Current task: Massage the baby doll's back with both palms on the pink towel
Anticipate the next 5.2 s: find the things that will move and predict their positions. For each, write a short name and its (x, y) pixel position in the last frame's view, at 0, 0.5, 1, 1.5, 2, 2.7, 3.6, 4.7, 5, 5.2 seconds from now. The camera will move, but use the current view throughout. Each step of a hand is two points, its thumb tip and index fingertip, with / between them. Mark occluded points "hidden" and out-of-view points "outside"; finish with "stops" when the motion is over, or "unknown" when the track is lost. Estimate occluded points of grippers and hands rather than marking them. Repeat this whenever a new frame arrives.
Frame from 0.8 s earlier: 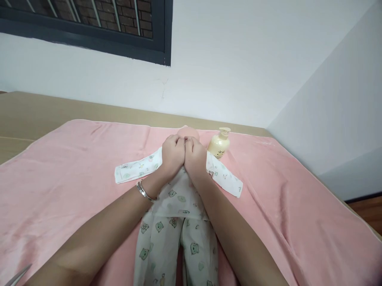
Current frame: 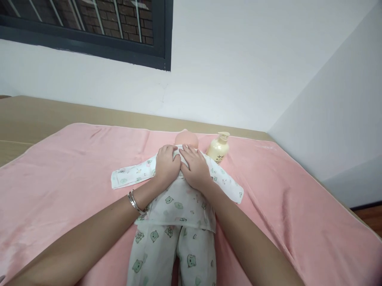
left hand: (175, 154)/(178, 150) (172, 154)/(178, 152) (171, 155)/(177, 151) (170, 155)/(177, 151) (177, 159)/(179, 156) (180, 163)/(180, 158) (176, 156)/(176, 160) (179, 160)/(180, 157) (178, 159)/(179, 160) (176, 156)/(176, 158)
right hand: (181, 160)/(179, 148) (174, 174)/(169, 160) (177, 171)/(174, 156) (176, 173)/(174, 157) (184, 160)/(192, 147) (185, 160)/(189, 149) (183, 164)/(185, 162) (185, 161)/(189, 149) (184, 163)/(186, 156) (183, 167)/(181, 165)

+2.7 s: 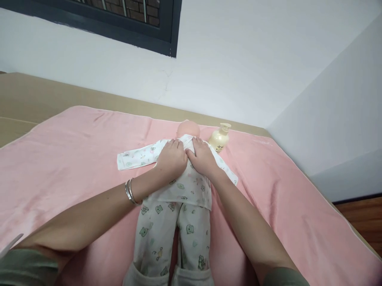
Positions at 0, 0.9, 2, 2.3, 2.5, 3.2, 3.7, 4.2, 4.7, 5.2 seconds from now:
right hand: (188, 148)/(192, 138) (186, 151)/(187, 150) (187, 148)/(191, 139) (186, 150)/(188, 144) (186, 153)/(183, 152) (189, 150)/(190, 148) (190, 150)/(190, 152) (190, 149)/(191, 152) (190, 145)/(191, 144) (188, 146)/(192, 141)

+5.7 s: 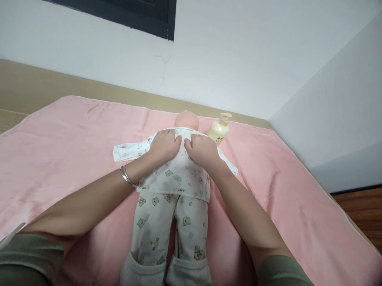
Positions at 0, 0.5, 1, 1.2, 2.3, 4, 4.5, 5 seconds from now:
right hand: (187, 139)/(191, 146) (186, 139)/(188, 133) (186, 140)/(186, 136) (188, 138)/(188, 133) (186, 141)/(185, 138) (180, 143)/(175, 132) (174, 142)/(173, 135) (185, 151)/(169, 138)

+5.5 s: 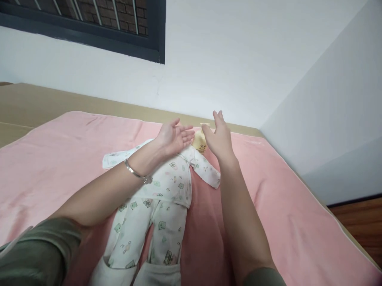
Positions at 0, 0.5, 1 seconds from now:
left hand: (181, 117)/(195, 125) (186, 112)/(196, 120) (164, 103)/(175, 111)
right hand: (205, 124)/(212, 110) (200, 128)/(200, 122) (197, 127)/(200, 126)

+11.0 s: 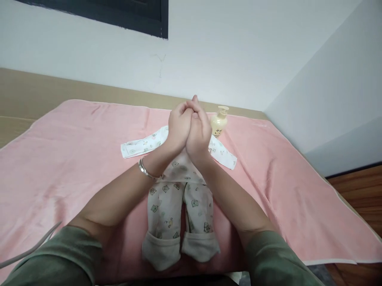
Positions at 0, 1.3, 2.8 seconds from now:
left hand: (189, 113)/(194, 116) (177, 129)/(183, 124) (170, 130)/(173, 131)
right hand: (195, 114)/(186, 101) (183, 133)/(177, 127) (185, 136)/(185, 125)

